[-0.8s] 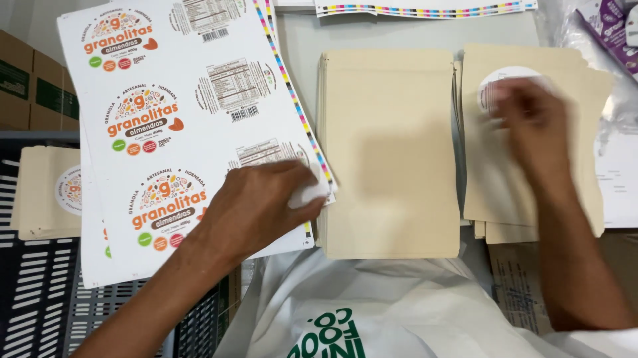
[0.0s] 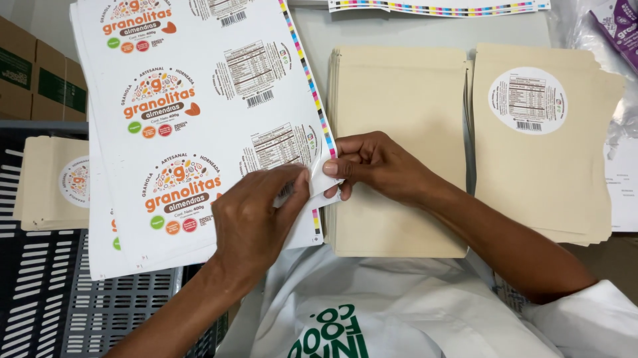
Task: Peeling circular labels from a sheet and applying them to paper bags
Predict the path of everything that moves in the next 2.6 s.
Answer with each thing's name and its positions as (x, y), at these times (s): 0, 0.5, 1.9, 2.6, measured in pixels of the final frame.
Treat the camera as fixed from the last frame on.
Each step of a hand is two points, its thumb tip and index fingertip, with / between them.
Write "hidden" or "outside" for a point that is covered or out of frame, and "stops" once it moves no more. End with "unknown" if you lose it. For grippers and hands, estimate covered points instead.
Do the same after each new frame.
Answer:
round white nutrition label: (282, 155) (159, 75) (395, 113) (476, 98)
tan paper bag: (401, 152) (401, 152) (401, 152) (483, 127)
left hand: (301, 175)/(301, 171) (135, 96)/(132, 110) (365, 72)/(353, 55) (369, 131)/(357, 54)
right hand: (325, 170)/(313, 174) (339, 175)/(337, 138) (367, 166)/(354, 124) (546, 102)/(557, 102)

